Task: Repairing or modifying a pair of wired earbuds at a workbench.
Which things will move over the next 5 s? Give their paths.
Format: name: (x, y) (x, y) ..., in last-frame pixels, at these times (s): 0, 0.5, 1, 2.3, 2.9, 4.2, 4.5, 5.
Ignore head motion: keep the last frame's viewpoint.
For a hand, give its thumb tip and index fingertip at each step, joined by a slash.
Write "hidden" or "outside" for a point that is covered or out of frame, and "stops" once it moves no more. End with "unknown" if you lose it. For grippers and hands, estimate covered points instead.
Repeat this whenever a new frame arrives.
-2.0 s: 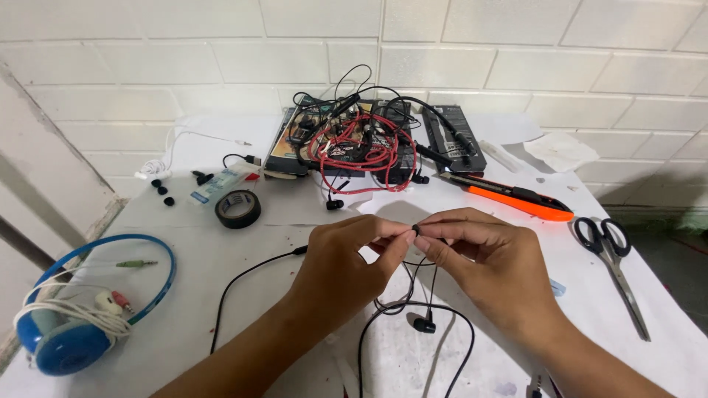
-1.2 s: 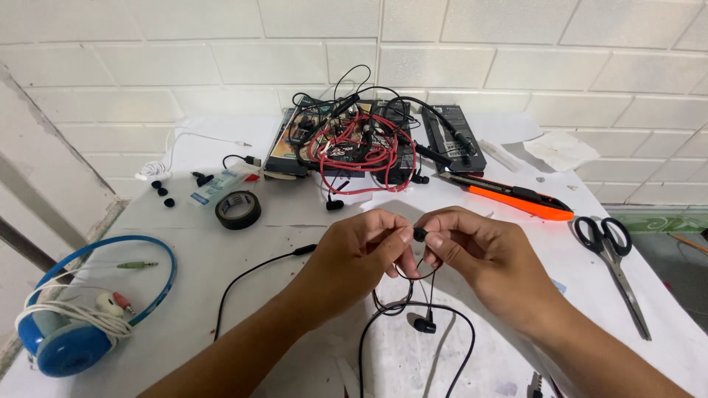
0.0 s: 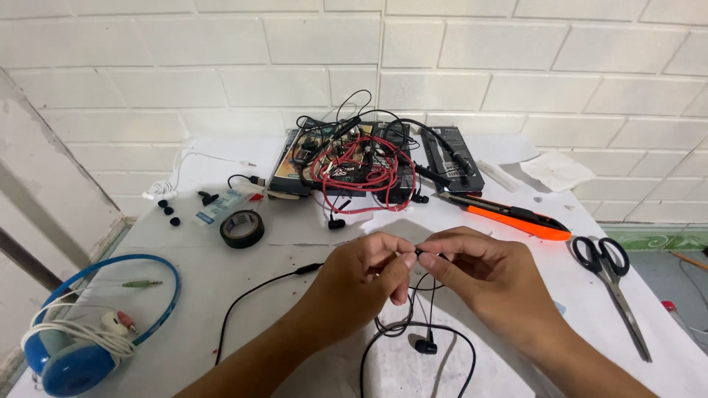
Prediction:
left hand: (407, 265)/(417, 261) (422, 280)/(415, 240) (414, 273)/(415, 254) (405, 256)/(411, 264) (406, 258)/(410, 263) (405, 264)/(413, 250) (403, 261)/(411, 250) (400, 258)/(406, 252)
right hand: (427, 264)/(415, 258) (430, 262)/(419, 265) (433, 264)/(421, 264) (433, 264)/(425, 244) stops

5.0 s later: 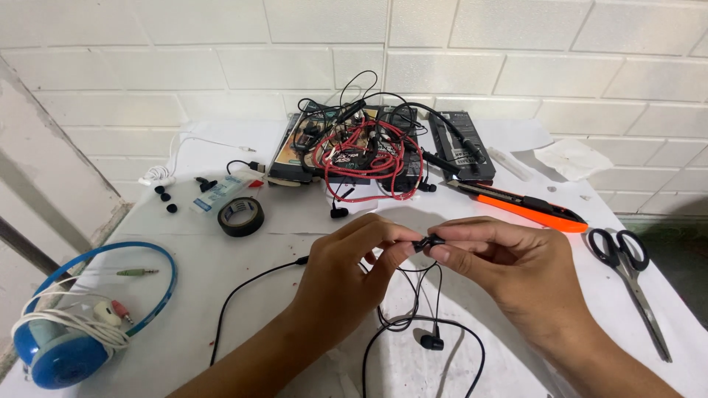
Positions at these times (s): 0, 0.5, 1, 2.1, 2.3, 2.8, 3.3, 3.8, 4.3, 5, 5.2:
right hand: (442, 258)/(437, 236) (437, 262)/(433, 242) (437, 261)/(433, 243) (439, 265)/(431, 247) (440, 268)/(430, 248) (441, 262)/(436, 244) stops

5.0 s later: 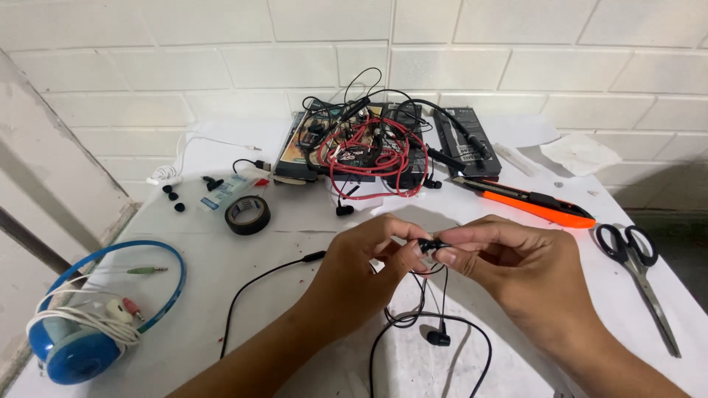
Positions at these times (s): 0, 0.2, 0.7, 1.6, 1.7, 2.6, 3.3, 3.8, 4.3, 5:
right hand: (447, 260)/(442, 241) (447, 258)/(443, 243) (442, 270)/(438, 254) (452, 256)/(449, 239) (451, 255)/(451, 237) (448, 259)/(448, 249) (447, 263)/(446, 251) (449, 257)/(443, 241) (448, 266)/(443, 252) (443, 272)/(438, 268)

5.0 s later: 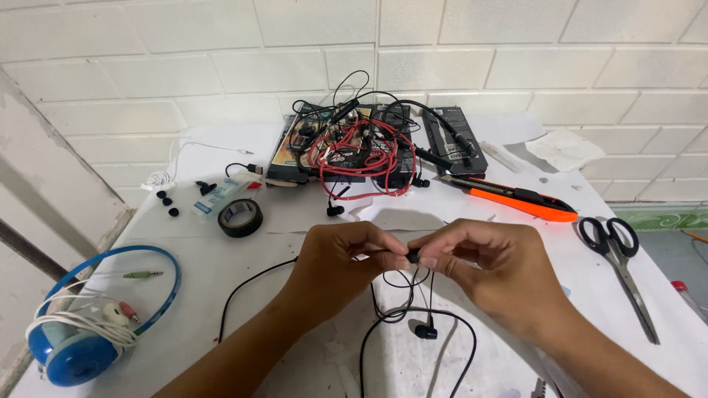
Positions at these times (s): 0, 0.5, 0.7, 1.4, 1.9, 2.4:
black wired earbuds: (414, 256) (422, 285) (427, 281) (416, 234) stops
left hand: (402, 264)/(403, 255) (423, 363)/(422, 338) (423, 320)/(420, 315) (403, 252)/(409, 233) (409, 256)/(411, 220) (414, 259)/(415, 236)
right hand: (428, 268)/(423, 264) (459, 222)/(454, 203) (450, 229)/(449, 206) (431, 253)/(429, 232) (431, 256)/(424, 232) (427, 262)/(430, 228)

